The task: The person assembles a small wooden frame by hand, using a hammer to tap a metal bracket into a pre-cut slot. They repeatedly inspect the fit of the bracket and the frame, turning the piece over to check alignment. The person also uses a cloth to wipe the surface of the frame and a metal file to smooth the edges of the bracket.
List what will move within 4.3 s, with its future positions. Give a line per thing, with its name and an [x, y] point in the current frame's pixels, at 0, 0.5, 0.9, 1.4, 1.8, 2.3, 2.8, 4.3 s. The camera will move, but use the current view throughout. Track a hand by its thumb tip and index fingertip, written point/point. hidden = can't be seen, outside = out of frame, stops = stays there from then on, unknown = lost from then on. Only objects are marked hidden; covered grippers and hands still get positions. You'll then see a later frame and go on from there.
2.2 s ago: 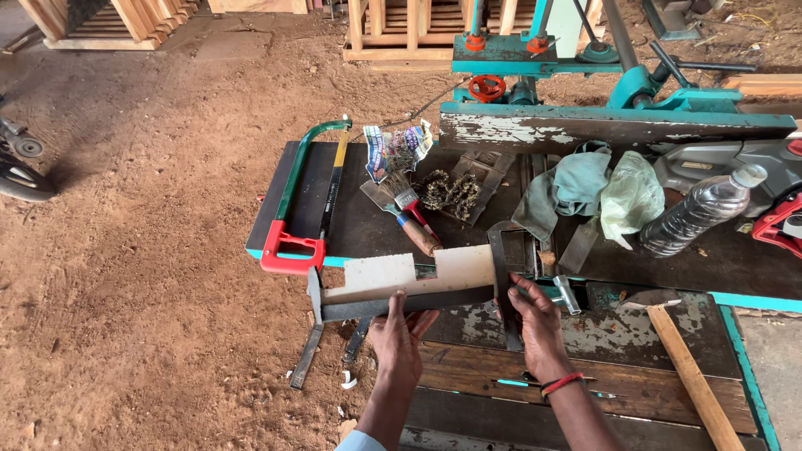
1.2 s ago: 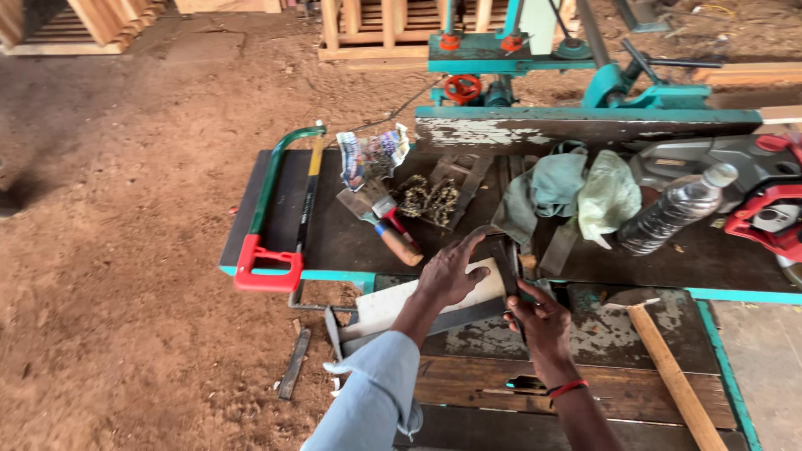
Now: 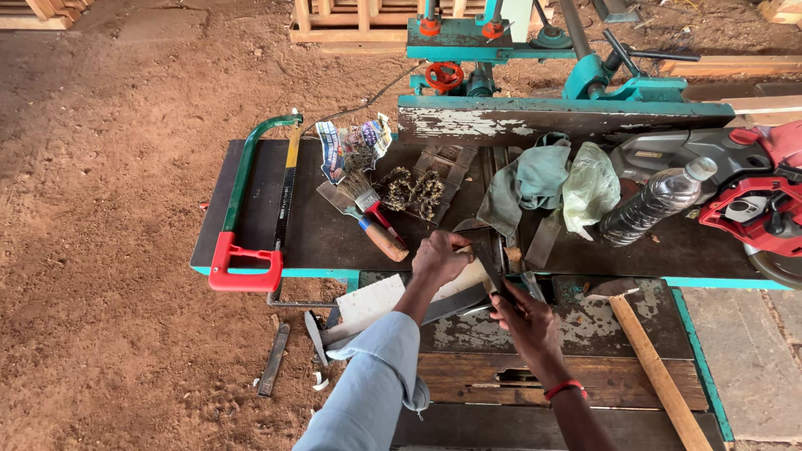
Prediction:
white notched wooden piece with black edge: [424, 302] [424, 301] [421, 302] [431, 299] [433, 303] [427, 310] [425, 316] [397, 411]
dark metal try square: [491, 272] [491, 274] [493, 270] [503, 262] [502, 269] [501, 274] [494, 274] [408, 299]
left hand: [472, 259]/[469, 242] [468, 260]/[468, 243] [475, 256]/[471, 242] [485, 253]/[478, 240] [478, 258]/[470, 245] [474, 262]/[468, 245] [471, 262]/[463, 251] [363, 328]/[359, 322]
right hand: [498, 300]/[502, 279] [504, 295]/[499, 280] [505, 296]/[503, 283] [507, 276]/[510, 265] [498, 286]/[507, 266] [491, 293]/[503, 269] [492, 290]/[499, 272] [422, 302]/[418, 285]

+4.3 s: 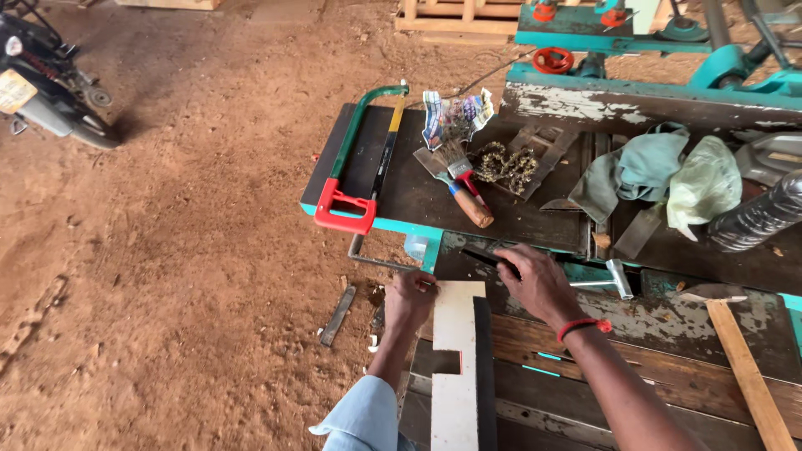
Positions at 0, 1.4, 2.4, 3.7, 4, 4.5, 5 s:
white notched wooden piece with black edge: [461, 366] [498, 267] [498, 267] [482, 361] [480, 365] [482, 366] [481, 358]
dark metal try square: [489, 261] [503, 239] [524, 223] [554, 225] stops
left hand: [436, 287]/[432, 281] [448, 124]/[449, 125] [440, 142]/[440, 146] [456, 266]/[460, 262] [454, 269]/[458, 265] [462, 274]/[461, 273] [460, 271]/[457, 243]
right hand: [499, 267]/[497, 251] [502, 216]/[501, 210] [517, 223]/[524, 206] [480, 312]/[496, 275] [479, 312]/[494, 275] [479, 311]/[495, 274] [667, 310]/[708, 292]

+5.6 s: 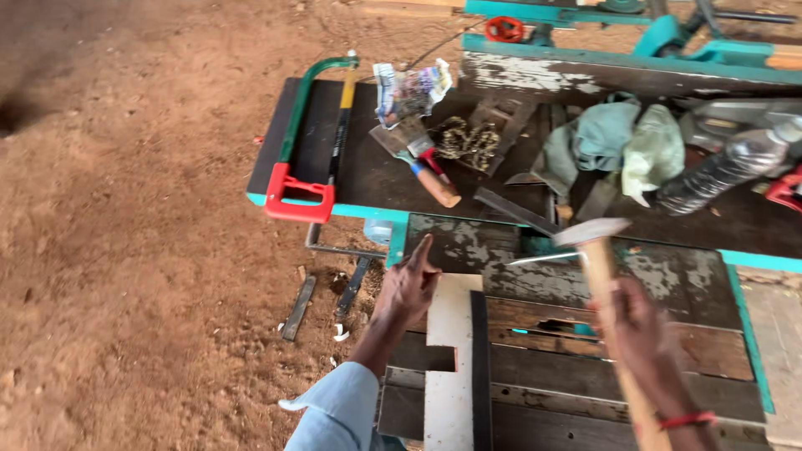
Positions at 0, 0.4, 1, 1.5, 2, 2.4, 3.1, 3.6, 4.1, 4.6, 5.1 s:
hammer with wooden handle: [619, 332] [494, 316] [495, 323] [500, 316] [490, 318] [500, 304] [507, 317] [496, 343] [499, 344] [502, 337] [507, 332]
left hand: [435, 274]/[427, 232] [427, 276]/[418, 232] [426, 275]/[417, 233] [426, 273]/[419, 241] [425, 276]/[413, 236] [427, 276]/[421, 240] [432, 115]/[432, 118] [396, 116]/[402, 107] [392, 111]/[386, 108] [425, 120]/[421, 111] [468, 262]/[470, 260]
right hand: [612, 284]/[597, 286] [465, 309]/[462, 270] [472, 315]/[466, 281] [474, 307]/[470, 270] [466, 312]/[458, 275] [476, 300]/[474, 266] [511, 277]/[516, 246] [506, 281]/[514, 249] [508, 280]/[515, 248] [507, 278]/[517, 245] [511, 279]/[522, 248]

